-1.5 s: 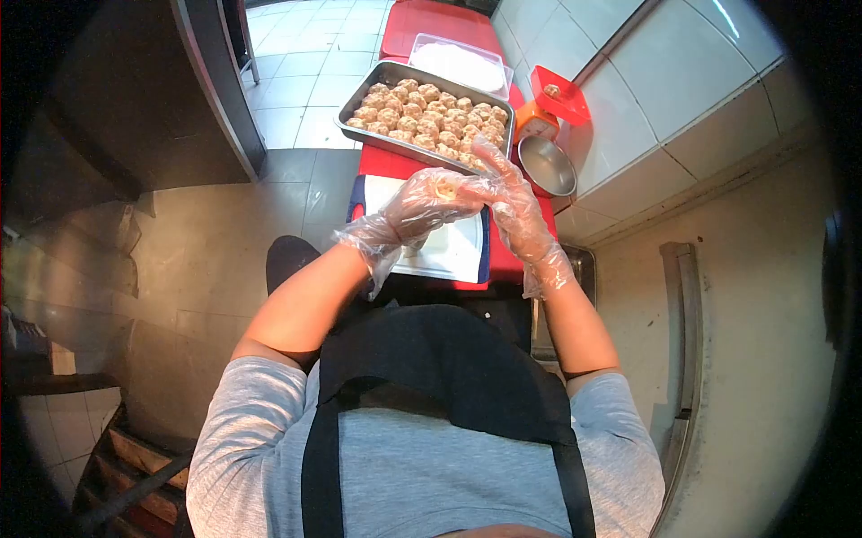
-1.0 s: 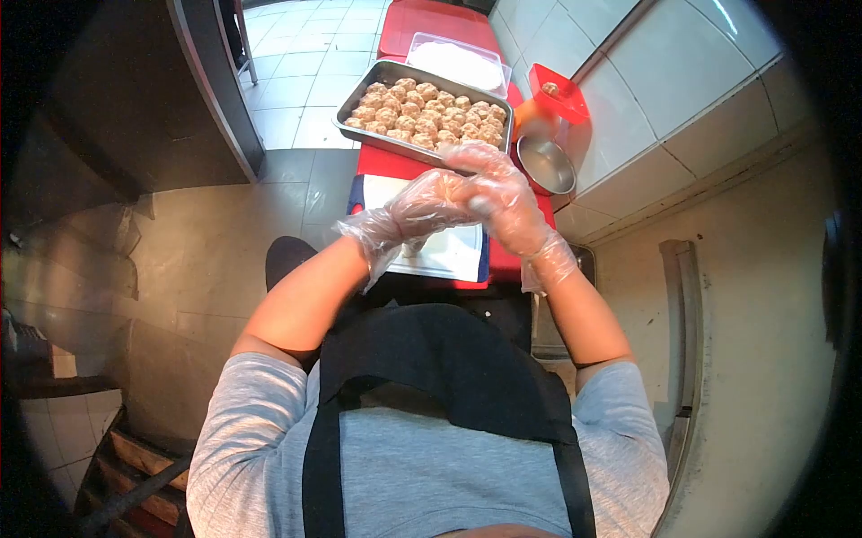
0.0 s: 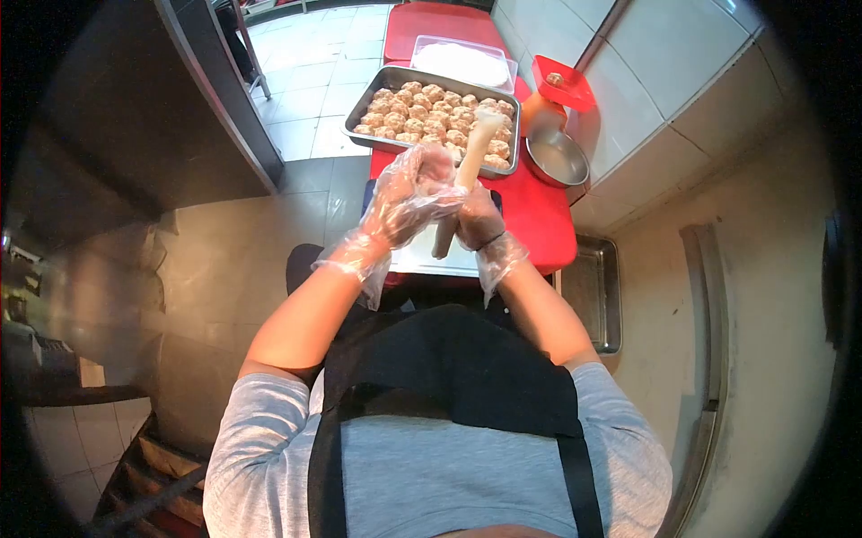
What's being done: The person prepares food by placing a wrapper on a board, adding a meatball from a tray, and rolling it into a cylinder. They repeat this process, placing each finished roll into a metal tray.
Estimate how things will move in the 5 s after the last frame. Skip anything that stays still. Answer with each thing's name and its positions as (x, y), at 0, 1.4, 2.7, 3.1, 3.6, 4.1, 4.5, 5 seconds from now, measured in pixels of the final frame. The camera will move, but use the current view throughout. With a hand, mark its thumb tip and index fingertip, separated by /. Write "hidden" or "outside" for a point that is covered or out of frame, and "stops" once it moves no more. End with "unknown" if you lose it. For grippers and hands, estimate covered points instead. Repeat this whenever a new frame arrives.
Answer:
finished spring roll: (465, 182) (457, 207) (429, 242) (428, 241) (433, 199) (451, 231) (440, 225) (443, 211)
left hand: (463, 192)/(445, 169) (485, 223)/(488, 194) (476, 226)/(490, 215) (481, 226)/(488, 204) (457, 200)/(455, 203) (462, 215)/(463, 210) (464, 208)/(466, 199) (428, 166)/(433, 174)
right hand: (445, 191)/(437, 183) (468, 206)/(463, 201) (467, 219)/(443, 186) (460, 226)/(438, 187) (471, 233)/(462, 188) (438, 242)/(441, 196) (433, 228)/(433, 193) (528, 169)/(505, 142)

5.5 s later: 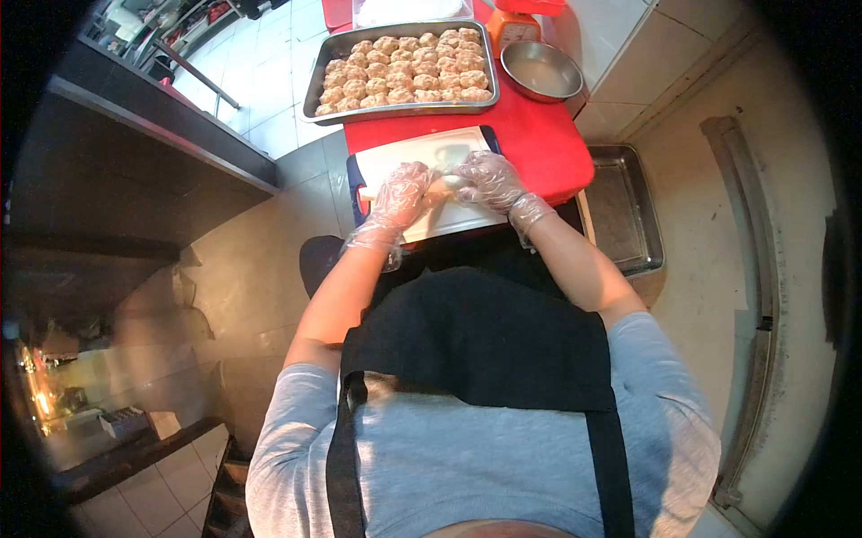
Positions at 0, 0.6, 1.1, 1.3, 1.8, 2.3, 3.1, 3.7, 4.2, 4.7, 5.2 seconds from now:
finished spring roll: (431, 190) (421, 191) (512, 134) (624, 165) (586, 221) (588, 217) hidden hidden hidden hidden hidden
thin round white wrapper: hidden hidden hidden hidden hidden hidden (409, 9) (409, 9) (407, 11) outside (428, 23)
left hand: (435, 199)/(435, 171) (391, 202)/(390, 184) (367, 103)/(362, 77) (408, 162)/(407, 139) (416, 196)/(415, 180) (413, 201)/(411, 186) (397, 191)/(384, 153) (402, 179)/(380, 142) (401, 174)/(380, 143) (402, 177)/(379, 140) (402, 199)/(374, 153)
right hand: (462, 198)/(458, 171) (460, 197)/(457, 175) (498, 151)/(485, 132) (609, 155)/(615, 155) (590, 204)/(590, 204) (585, 195)/(584, 187) (563, 86)/(562, 88) (428, 17)/(423, 12) (433, 17)/(429, 13) outside outside

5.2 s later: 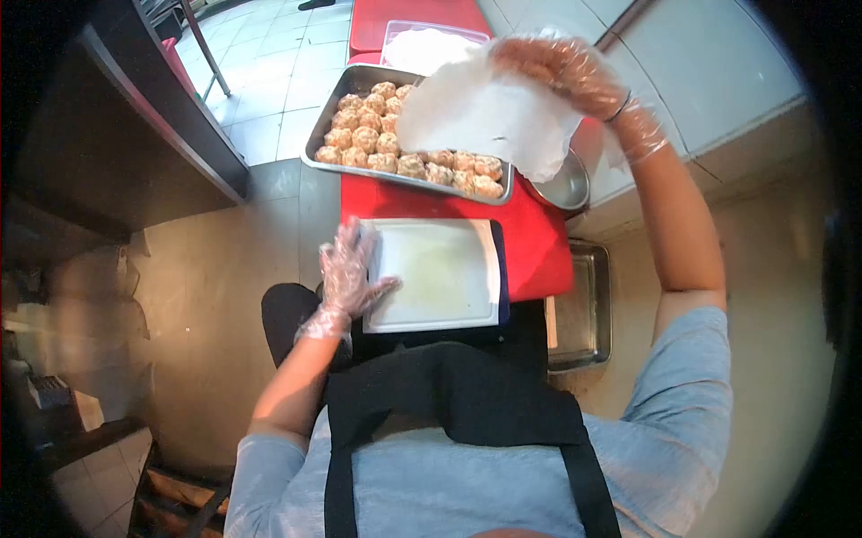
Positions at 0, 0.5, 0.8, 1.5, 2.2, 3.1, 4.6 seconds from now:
thin round white wrapper: (485, 114) (460, 227) (464, 235) (431, 268) (431, 266) (425, 257) (425, 257)
left hand: (390, 281)/(373, 227) (401, 203)/(397, 193) (391, 234)/(382, 215) (380, 240)/(379, 213) (375, 283)/(378, 282) (384, 281)/(381, 243) (373, 269)/(377, 242)
right hand: (511, 69)/(493, 53) (546, 236)/(547, 210) (555, 252)/(553, 243) (483, 253)/(483, 229) (494, 284)/(489, 281) (441, 205)/(445, 173) (350, 86)/(346, 80)

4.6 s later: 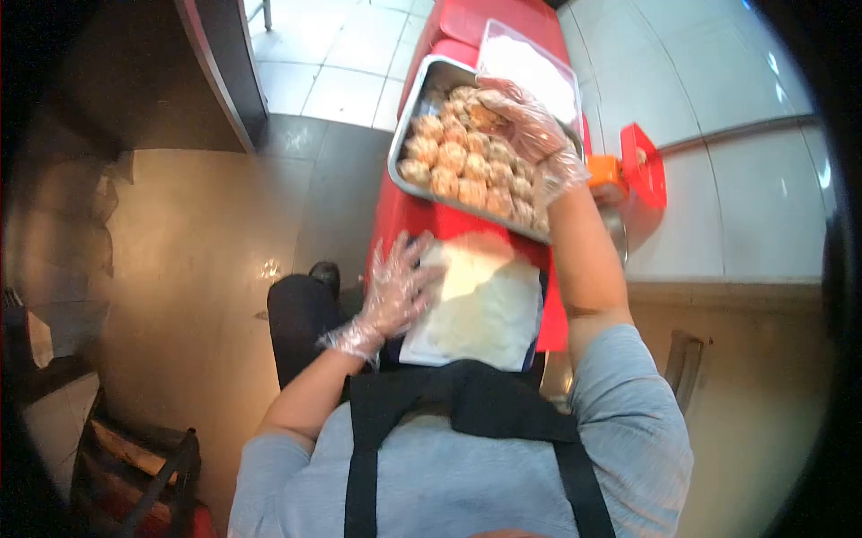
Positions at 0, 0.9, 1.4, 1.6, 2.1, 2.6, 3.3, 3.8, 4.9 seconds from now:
meatball of filling: (485, 116) (492, 335) (485, 331) (481, 326) (487, 328) (476, 326) (467, 328) (467, 323) (440, 314)
left hand: (428, 297)/(440, 271) (504, 357)/(508, 339) (485, 341)/(489, 331) (480, 335)/(487, 329) (490, 344)/(498, 329) (458, 325)/(465, 319) (460, 324)/(459, 320) (461, 332)/(467, 316) (447, 336)/(445, 321)
right hand: (487, 98)/(477, 84) (500, 349)/(506, 337) (486, 349)/(504, 325) (478, 343)/(489, 326) (489, 342)/(495, 328) (485, 342)/(491, 327) (477, 341)/(479, 333) (474, 338)/(477, 322) (444, 327)/(448, 310)

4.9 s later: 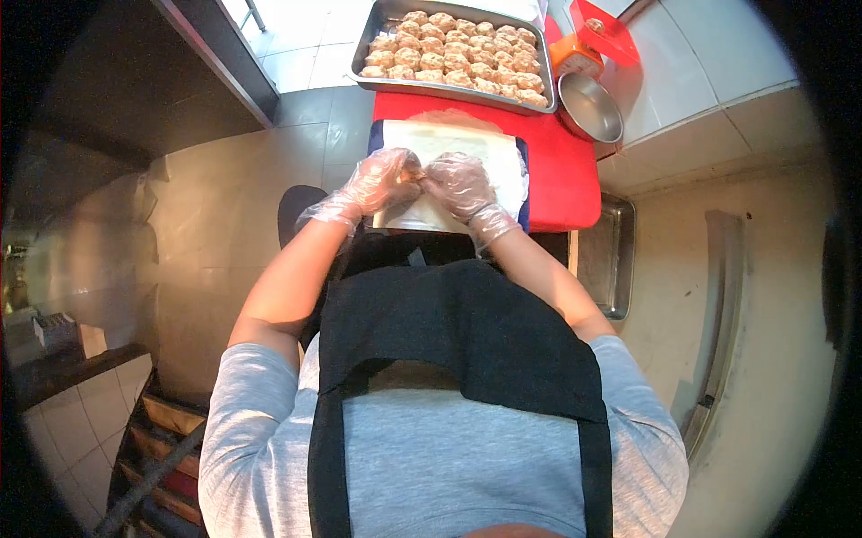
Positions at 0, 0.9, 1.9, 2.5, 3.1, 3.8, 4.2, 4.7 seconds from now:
meatball of filling: (416, 175) (459, 186) (476, 186) (489, 193) (487, 191) (479, 190) (480, 189) (465, 187)
left hand: (419, 185)/(415, 173) (446, 191)/(454, 174) (474, 196)/(475, 180) (493, 197)/(489, 190) (494, 197)/(491, 185) (493, 193)/(489, 187) (477, 191)/(489, 173) (457, 189)/(465, 172)
right hand: (421, 186)/(426, 174) (465, 195)/(467, 182) (491, 202)/(494, 189) (507, 207)/(511, 189) (518, 202)/(520, 189) (503, 205)/(503, 193) (502, 197)/(506, 186) (471, 197)/(476, 190)

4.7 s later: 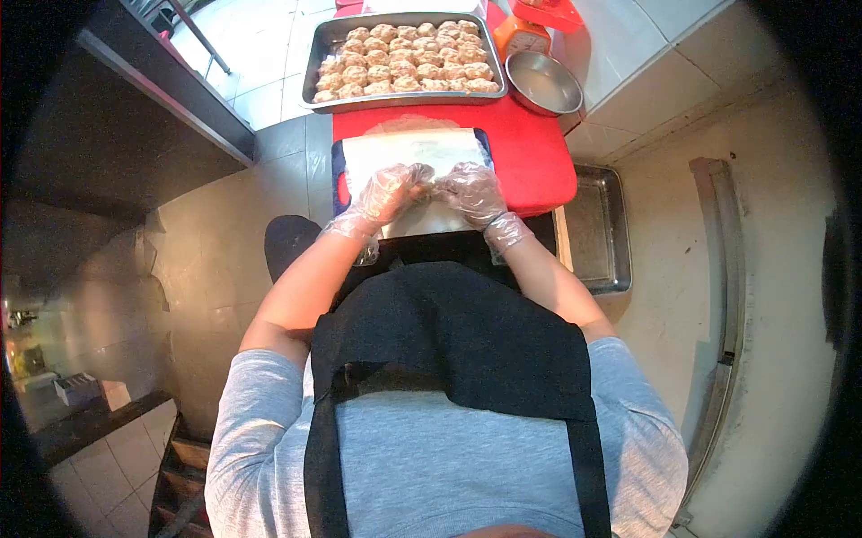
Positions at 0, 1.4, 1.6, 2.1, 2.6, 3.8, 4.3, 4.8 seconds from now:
meatball of filling: (428, 187) (397, 190) (390, 189) (409, 193) (421, 192) (430, 193) (423, 191) (420, 192)
left hand: (421, 190)/(426, 172) (376, 194)/(377, 170) (368, 190)/(368, 176) (405, 196)/(405, 190) (411, 189)/(410, 183) (437, 197)/(449, 166) (410, 199)/(417, 168) (380, 196)/(390, 165)
right hand: (436, 196)/(441, 188) (388, 192)/(386, 178) (385, 190)/(389, 178) (414, 192)/(420, 185) (440, 187)/(446, 182) (465, 204)/(468, 182) (457, 200)/(463, 182) (476, 205)/(478, 186)

